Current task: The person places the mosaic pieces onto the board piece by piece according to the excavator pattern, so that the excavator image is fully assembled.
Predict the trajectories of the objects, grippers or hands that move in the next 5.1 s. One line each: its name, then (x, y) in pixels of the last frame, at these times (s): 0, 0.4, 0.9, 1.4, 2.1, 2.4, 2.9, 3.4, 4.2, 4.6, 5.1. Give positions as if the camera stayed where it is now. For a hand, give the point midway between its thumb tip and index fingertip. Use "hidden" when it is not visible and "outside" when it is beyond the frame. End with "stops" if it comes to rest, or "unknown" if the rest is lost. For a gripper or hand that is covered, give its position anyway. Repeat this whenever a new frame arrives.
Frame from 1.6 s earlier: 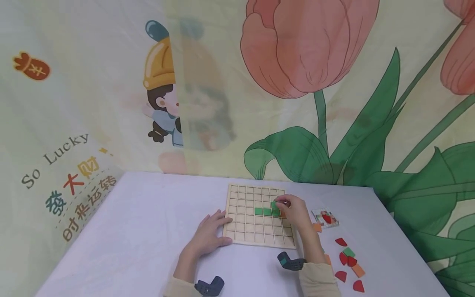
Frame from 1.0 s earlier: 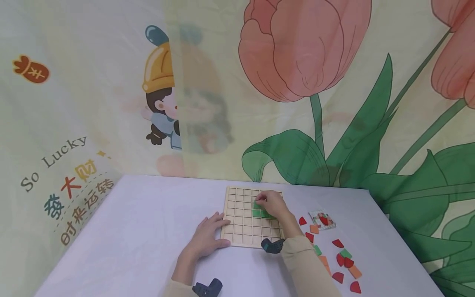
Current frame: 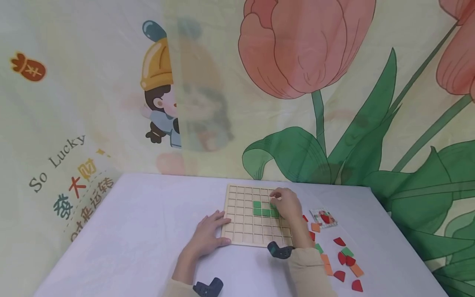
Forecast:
red quarter-circle tile: (305, 219) (305, 219) (306, 216) (302, 216) (267, 205) stops
right hand: (271, 199) (302, 215) (302, 218) (303, 214) (268, 202) (267, 202) (267, 202) (266, 203) (267, 204) (276, 199) (313, 227)

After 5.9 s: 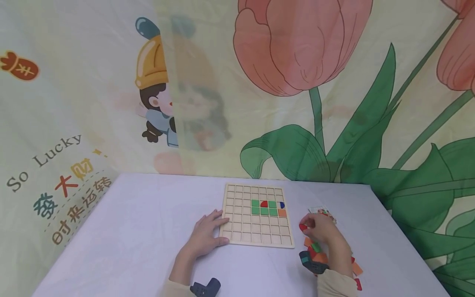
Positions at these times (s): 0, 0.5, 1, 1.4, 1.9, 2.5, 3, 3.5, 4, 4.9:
red quarter-circle tile: (303, 227) (300, 216) (271, 214) (256, 220) stops
orange square tile: (314, 226) (314, 226) (314, 226) (314, 226) (314, 226) (314, 226) (314, 225) (313, 225) (312, 224) (265, 219)
right hand: (302, 231) (294, 219) (268, 213) (254, 218) (256, 217) (258, 220) (304, 220) (313, 226) (312, 224) (262, 218)

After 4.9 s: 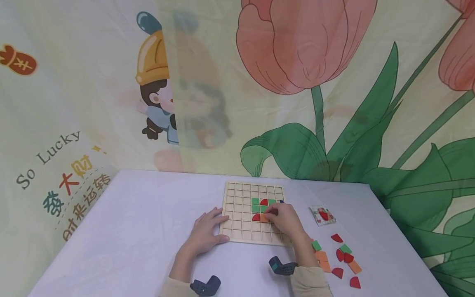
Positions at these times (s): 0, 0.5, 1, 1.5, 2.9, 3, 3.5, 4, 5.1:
orange square tile: (311, 241) (311, 241) (311, 241) (311, 241) (299, 223) (299, 221) (283, 215) (274, 218) (274, 218)
right hand: (263, 216) (264, 215) (263, 216) (264, 218) (296, 224) (296, 223) (280, 213) (272, 216) (284, 220)

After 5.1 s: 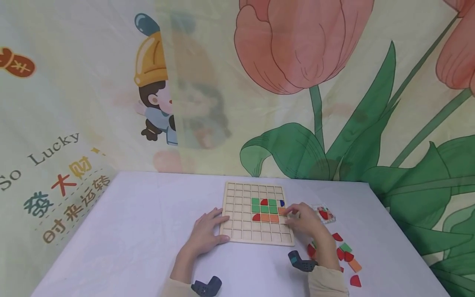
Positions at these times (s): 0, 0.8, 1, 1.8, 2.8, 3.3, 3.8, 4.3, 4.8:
red quarter-circle tile: (311, 250) (301, 234) (301, 228) (297, 219) (283, 218) stops
right hand: (284, 220) (297, 231) (297, 231) (293, 222) (281, 217) (281, 219) (281, 220) (309, 222) (334, 235)

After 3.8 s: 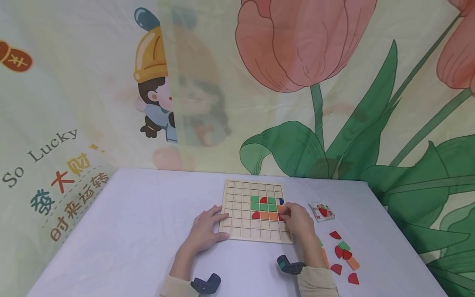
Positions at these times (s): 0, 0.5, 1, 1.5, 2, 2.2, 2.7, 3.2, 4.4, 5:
red quarter-circle tile: (335, 235) (335, 234) (334, 233) (325, 221) (306, 222) (300, 218) (290, 220) (284, 225) stops
right hand: (281, 218) (308, 221) (333, 233) (323, 224) (303, 223) (297, 220) (289, 221) (283, 224) (284, 226) (304, 242)

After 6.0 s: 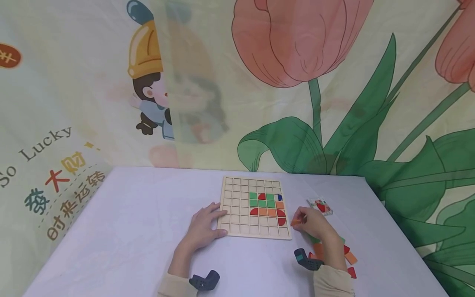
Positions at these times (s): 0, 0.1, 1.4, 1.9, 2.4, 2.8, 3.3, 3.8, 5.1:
orange square tile: (296, 222) (295, 220) (273, 221) (273, 221) (273, 221) (273, 221) (273, 221) (273, 221) hidden
orange square tile: (318, 248) (318, 248) hidden hidden hidden (302, 234) (295, 221) (287, 209) (264, 221)
right hand: (293, 226) (292, 223) (272, 221) (279, 220) (309, 235) (298, 226) (293, 223) (285, 209) (261, 220)

